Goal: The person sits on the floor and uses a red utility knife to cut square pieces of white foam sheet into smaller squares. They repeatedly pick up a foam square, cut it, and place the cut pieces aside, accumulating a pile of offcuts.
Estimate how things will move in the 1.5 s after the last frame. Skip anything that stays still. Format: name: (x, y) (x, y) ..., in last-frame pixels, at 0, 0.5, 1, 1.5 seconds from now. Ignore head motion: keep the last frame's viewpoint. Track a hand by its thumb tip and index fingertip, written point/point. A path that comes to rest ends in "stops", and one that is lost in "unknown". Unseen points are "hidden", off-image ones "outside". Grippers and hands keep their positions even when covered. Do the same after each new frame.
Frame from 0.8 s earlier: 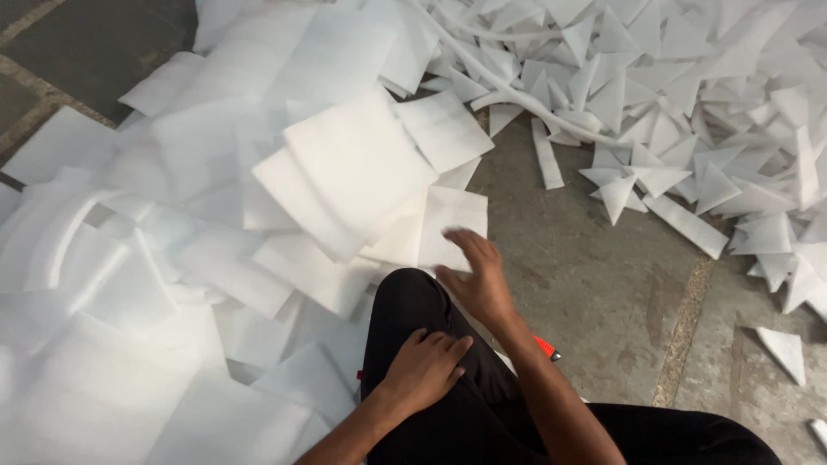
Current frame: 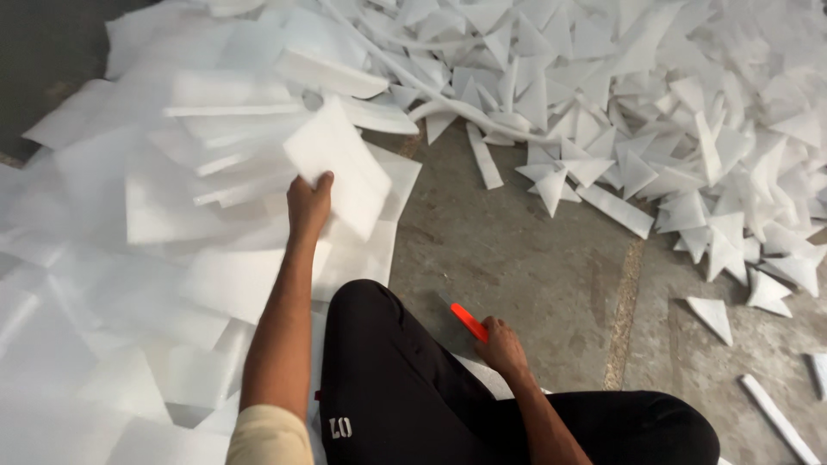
red utility knife: (470, 323) (554, 311) (579, 320) (538, 278)
white foam square: (339, 165) (492, 277) (506, 284) (481, 272)
left hand: (332, 177)/(327, 175) (461, 298)/(458, 291) (406, 427)/(379, 372) outside
right hand: (480, 341)/(485, 323) (533, 304)/(533, 307) (547, 314)/(554, 308) (519, 285)/(526, 276)

